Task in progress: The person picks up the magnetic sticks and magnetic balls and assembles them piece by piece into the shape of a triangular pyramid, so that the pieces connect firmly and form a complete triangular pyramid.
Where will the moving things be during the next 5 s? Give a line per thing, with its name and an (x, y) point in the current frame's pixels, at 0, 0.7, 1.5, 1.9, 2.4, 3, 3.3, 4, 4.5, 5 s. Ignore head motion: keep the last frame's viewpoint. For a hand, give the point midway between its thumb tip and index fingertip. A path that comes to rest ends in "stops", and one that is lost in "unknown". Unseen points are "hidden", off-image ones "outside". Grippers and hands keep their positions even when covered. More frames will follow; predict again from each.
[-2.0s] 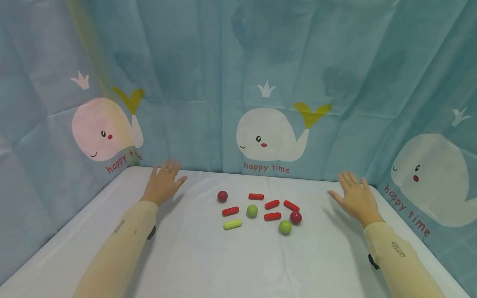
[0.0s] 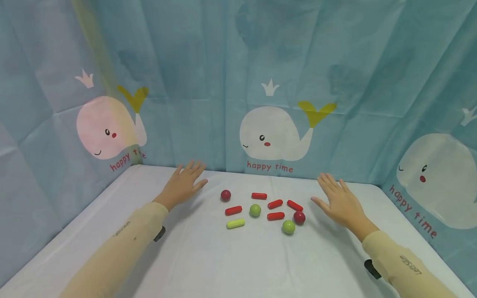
right hand: (312, 191) (306, 196) (299, 204) (295, 206) (291, 209) (286, 212) (284, 214) stops

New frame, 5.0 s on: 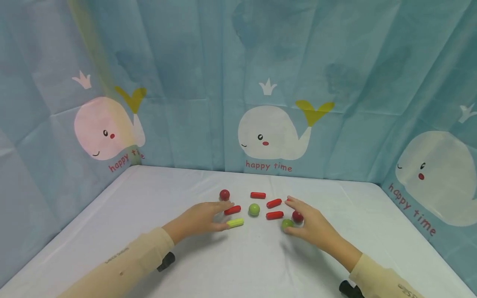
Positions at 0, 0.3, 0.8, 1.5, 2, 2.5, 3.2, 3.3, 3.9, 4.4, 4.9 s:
yellow-green magnetic stick: (235, 223) (235, 223) (235, 223) (235, 223) (235, 223) (236, 223) (237, 224) (237, 226) (239, 227) (242, 226) (246, 223)
green magnetic ball: (287, 225) (287, 225) (287, 225) (287, 225) (287, 225) (287, 225) (288, 230) (288, 232) (287, 232) (279, 228) (268, 223)
left hand: (226, 219) (228, 219) (229, 220) (230, 218) (232, 220) (231, 224) (230, 227) (231, 228) (233, 229) (235, 228) (239, 226)
right hand: (280, 216) (283, 214) (289, 212) (286, 205) (282, 208) (279, 217) (281, 229) (281, 230) (280, 232) (272, 227) (261, 223)

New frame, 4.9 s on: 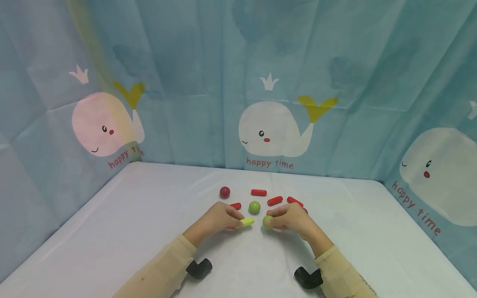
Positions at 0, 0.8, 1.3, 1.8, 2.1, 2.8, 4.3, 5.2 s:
yellow-green magnetic stick: (246, 222) (252, 226) (253, 225) (253, 225) (254, 225) stops
green magnetic ball: (254, 207) (254, 207) (254, 207) (254, 207) (254, 207) (254, 207) (255, 207) (240, 222)
left hand: (239, 225) (244, 228) (245, 228) (245, 228) (246, 227) (244, 211) (255, 207) (238, 223)

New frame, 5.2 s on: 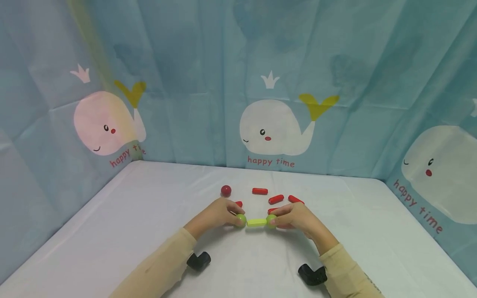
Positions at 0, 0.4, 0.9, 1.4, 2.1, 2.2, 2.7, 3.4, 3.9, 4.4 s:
left hand: (239, 222) (233, 228) (234, 226) (236, 225) (239, 223) (239, 223) (239, 223) (238, 224) (227, 208) (226, 203)

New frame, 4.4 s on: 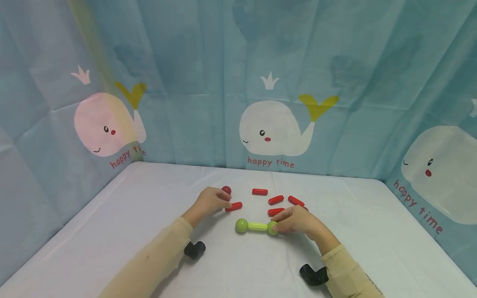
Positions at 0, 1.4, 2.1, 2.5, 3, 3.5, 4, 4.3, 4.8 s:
green magnetic ball: (241, 226) (244, 219) (244, 219) (243, 219) (243, 218) (244, 216) stops
red magnetic stick: (234, 207) (227, 219) (223, 225) (224, 232) (235, 233) (236, 228) (236, 225) stops
left hand: (226, 204) (219, 222) (217, 229) (219, 236) (231, 237) (232, 231) (232, 228) stops

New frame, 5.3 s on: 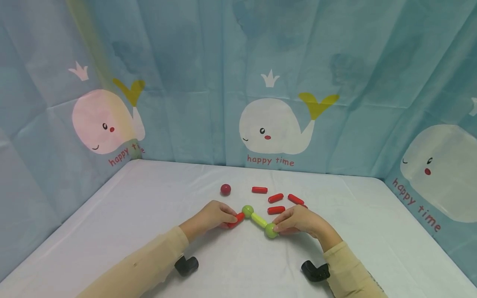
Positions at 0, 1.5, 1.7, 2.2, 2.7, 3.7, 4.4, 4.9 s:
dark red magnetic ball: (226, 190) (226, 190) (226, 190) (226, 190) (225, 190) (221, 208) (219, 227) (223, 229)
left hand: (232, 221) (233, 220) (231, 216) (218, 190) (220, 186) (219, 209) (217, 229) (218, 230)
right hand: (268, 228) (244, 210) stops

